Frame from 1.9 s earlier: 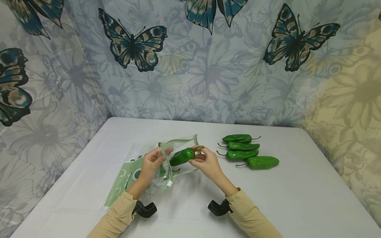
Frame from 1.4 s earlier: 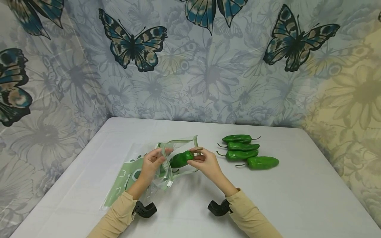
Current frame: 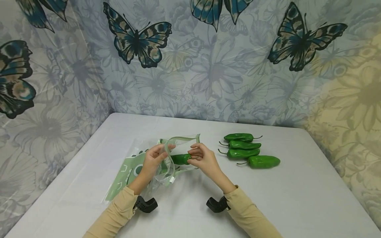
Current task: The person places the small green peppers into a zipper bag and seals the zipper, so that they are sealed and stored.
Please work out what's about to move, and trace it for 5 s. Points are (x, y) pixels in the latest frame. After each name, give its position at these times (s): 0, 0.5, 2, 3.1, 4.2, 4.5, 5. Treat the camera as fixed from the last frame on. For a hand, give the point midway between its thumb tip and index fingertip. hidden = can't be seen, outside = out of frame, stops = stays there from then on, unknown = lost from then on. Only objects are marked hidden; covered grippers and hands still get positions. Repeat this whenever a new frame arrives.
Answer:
left hand: (175, 150) (175, 150) (166, 146) (163, 144) stops
right hand: (194, 155) (189, 155) (238, 158) (257, 158) (258, 164) stops

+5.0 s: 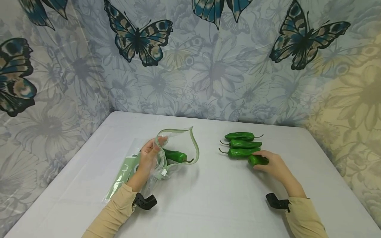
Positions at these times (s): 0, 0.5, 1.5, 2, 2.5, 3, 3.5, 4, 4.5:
light green pepper: (260, 161) (259, 158) (253, 156) (247, 155) (246, 153) (241, 150) (235, 150) (225, 154) (215, 147)
right hand: (259, 161) (261, 150) (263, 151) (262, 151) (261, 149) (256, 147) (252, 147) (241, 150) (233, 144)

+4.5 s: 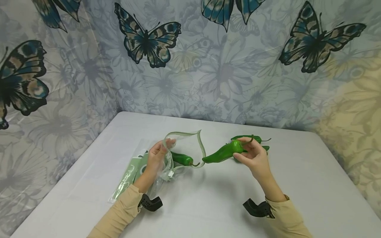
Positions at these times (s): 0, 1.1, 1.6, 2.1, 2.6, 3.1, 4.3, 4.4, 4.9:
light green pepper: (224, 152) (192, 150) (187, 156) (185, 157) (184, 160) (183, 161) (182, 164) stops
right hand: (241, 148) (207, 144) (199, 152) (196, 155) (193, 159) (192, 161) (191, 164) stops

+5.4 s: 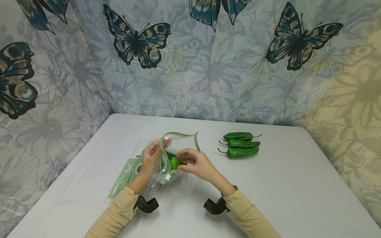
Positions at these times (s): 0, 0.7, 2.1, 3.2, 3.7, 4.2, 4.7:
light green pepper: (173, 164) (172, 167) (165, 167) stops
right hand: (182, 162) (178, 165) (193, 159) (229, 148) (234, 147) (235, 149) (234, 152)

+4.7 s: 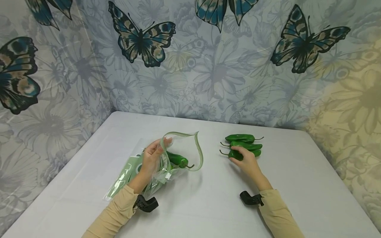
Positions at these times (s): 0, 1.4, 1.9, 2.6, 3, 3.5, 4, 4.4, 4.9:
plump green pepper: (239, 155) (238, 154) (236, 150) (231, 149) (229, 152) (227, 152) (225, 154) (225, 153) (228, 151)
right hand: (236, 154) (237, 153) (239, 148) (239, 145) (240, 146) (236, 149) (234, 150) (234, 150) (238, 149)

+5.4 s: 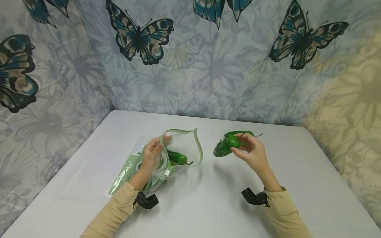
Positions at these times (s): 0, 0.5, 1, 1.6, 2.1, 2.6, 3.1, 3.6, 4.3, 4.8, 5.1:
plump green pepper: (226, 147) (223, 147) (220, 145) (217, 145) (209, 147) (203, 147) (196, 145) (191, 151) (187, 154) (185, 155) (184, 156)
right hand: (240, 146) (239, 144) (239, 141) (237, 141) (226, 146) (223, 146) (214, 142) (209, 147) (203, 151) (200, 151) (199, 153)

